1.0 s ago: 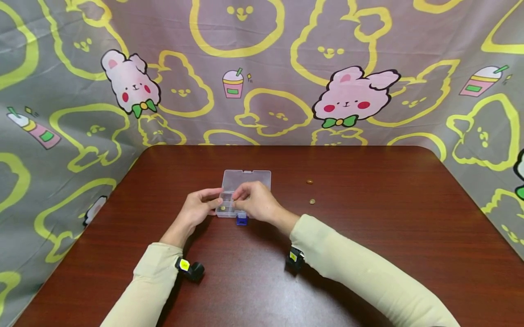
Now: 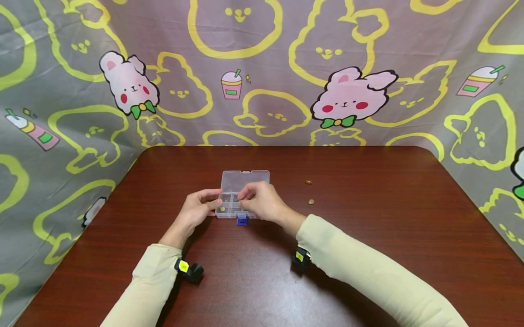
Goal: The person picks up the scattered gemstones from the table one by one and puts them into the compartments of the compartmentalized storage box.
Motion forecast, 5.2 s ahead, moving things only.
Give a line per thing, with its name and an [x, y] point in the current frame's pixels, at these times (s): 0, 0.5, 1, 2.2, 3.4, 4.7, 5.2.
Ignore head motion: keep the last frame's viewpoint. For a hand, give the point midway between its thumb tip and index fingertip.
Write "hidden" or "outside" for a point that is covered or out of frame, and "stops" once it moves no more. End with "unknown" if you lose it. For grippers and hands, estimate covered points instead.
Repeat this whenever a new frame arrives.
right hand: [239, 203] [259, 198] [286, 197] [312, 202] stops

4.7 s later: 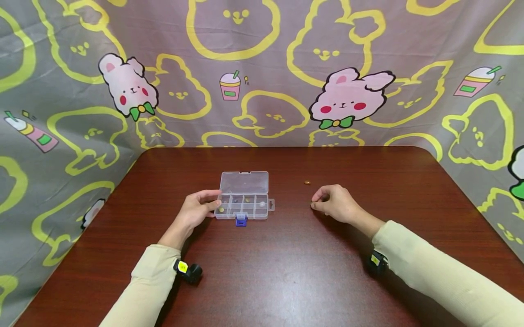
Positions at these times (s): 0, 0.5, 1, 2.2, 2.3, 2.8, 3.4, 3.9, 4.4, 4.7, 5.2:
pale yellow-green gemstone: [312, 203] [313, 202] [309, 201] [286, 202] [284, 202] [271, 202] [261, 202] [252, 204] [245, 205] [246, 205] [245, 210]
right hand: [314, 205] [314, 204] [310, 204] [286, 203] [284, 204] [272, 204] [260, 204] [251, 206] [246, 206] [246, 206] [253, 203]

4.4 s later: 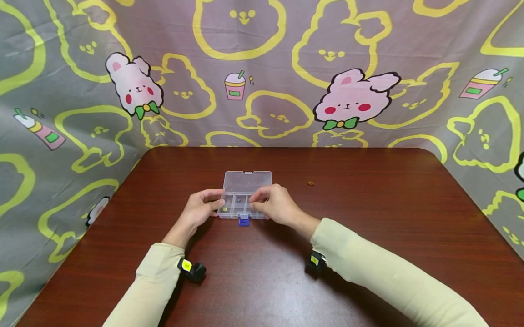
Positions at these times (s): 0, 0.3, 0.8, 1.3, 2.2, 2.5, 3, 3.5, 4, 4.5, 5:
right hand: [250, 206] [249, 206] [257, 203] [276, 198] [304, 189] [311, 185] stops

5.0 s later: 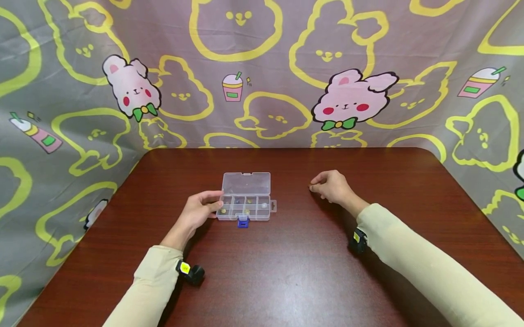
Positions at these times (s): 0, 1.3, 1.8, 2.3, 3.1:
amber gemstone: [310, 186] [286, 201] [276, 206] [269, 208] [261, 210]
right hand: [311, 187] [286, 204] [276, 207] [268, 210] [261, 210]

